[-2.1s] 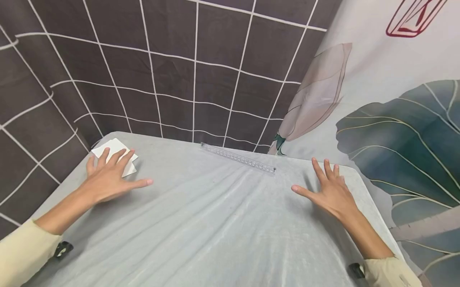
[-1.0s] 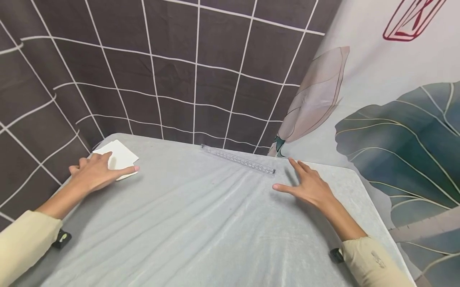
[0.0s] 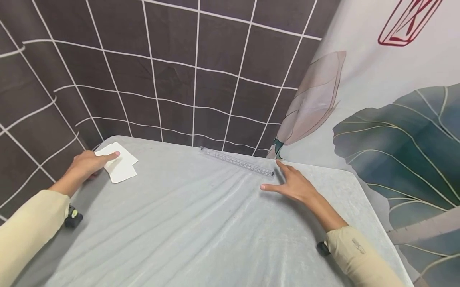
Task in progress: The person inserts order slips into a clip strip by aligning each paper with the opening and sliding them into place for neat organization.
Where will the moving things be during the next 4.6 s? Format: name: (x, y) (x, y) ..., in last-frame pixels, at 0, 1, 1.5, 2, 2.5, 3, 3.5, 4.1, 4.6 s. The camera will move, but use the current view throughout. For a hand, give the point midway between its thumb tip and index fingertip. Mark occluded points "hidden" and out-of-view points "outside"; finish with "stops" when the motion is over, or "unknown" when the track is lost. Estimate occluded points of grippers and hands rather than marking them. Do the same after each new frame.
white paper order slip: (113, 159) hidden hidden (124, 151) (137, 156) (146, 158) (154, 162) (161, 162) (168, 161)

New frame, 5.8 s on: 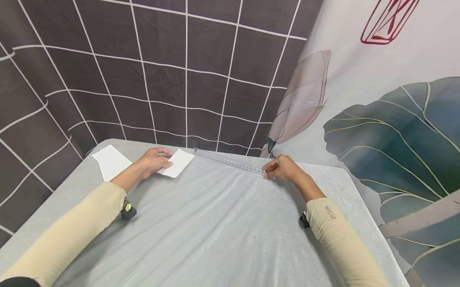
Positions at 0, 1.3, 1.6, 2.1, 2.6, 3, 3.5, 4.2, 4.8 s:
white paper order slip: (176, 163) (183, 163) (185, 163) (188, 164) (191, 164) (194, 164) (197, 165) (199, 166) (204, 167)
left hand: (173, 159) (180, 159) (182, 159) (185, 159) (188, 160) (191, 161) (195, 161) (198, 161) (202, 162)

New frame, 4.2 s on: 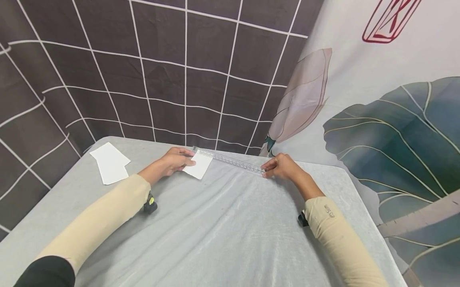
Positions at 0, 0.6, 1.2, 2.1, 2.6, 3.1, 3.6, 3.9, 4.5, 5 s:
white paper order slip: (198, 164) (203, 165) (208, 167) (215, 169) (217, 170) (221, 172) (223, 173) (224, 173) (228, 175) (233, 176)
left hand: (197, 160) (201, 161) (206, 162) (214, 165) (217, 166) (220, 167) (222, 168) (223, 168) (228, 170) (231, 172)

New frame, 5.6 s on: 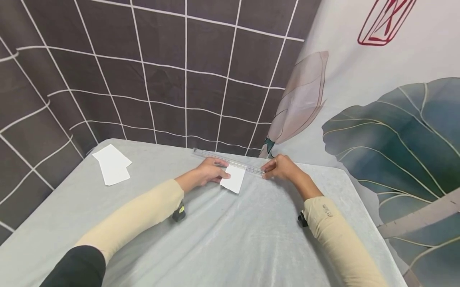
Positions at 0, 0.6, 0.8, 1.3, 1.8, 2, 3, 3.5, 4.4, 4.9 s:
white paper order slip: (234, 178) (235, 178) (236, 179) (239, 179) (243, 181) (244, 182) (248, 183) stops
left hand: (232, 173) (234, 173) (234, 173) (236, 174) (240, 175) (242, 176) (245, 177) (236, 178) (219, 170) (210, 168)

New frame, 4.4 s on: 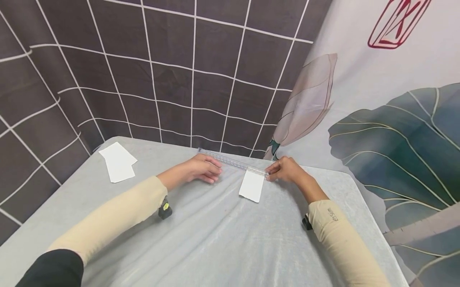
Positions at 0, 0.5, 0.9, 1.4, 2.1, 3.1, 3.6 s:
left hand: (224, 171) (214, 168) (202, 168) (190, 164) (175, 162) (149, 161) (139, 163)

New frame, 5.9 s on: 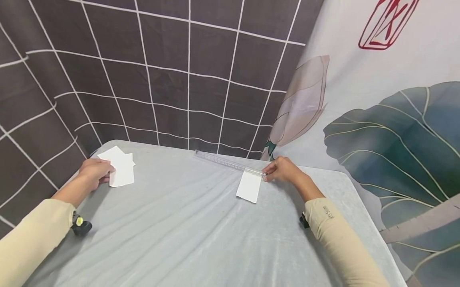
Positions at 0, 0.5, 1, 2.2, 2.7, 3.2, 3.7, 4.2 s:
white paper order slip: hidden hidden (131, 168) (155, 168) (165, 167) (172, 166) (177, 165) (180, 166)

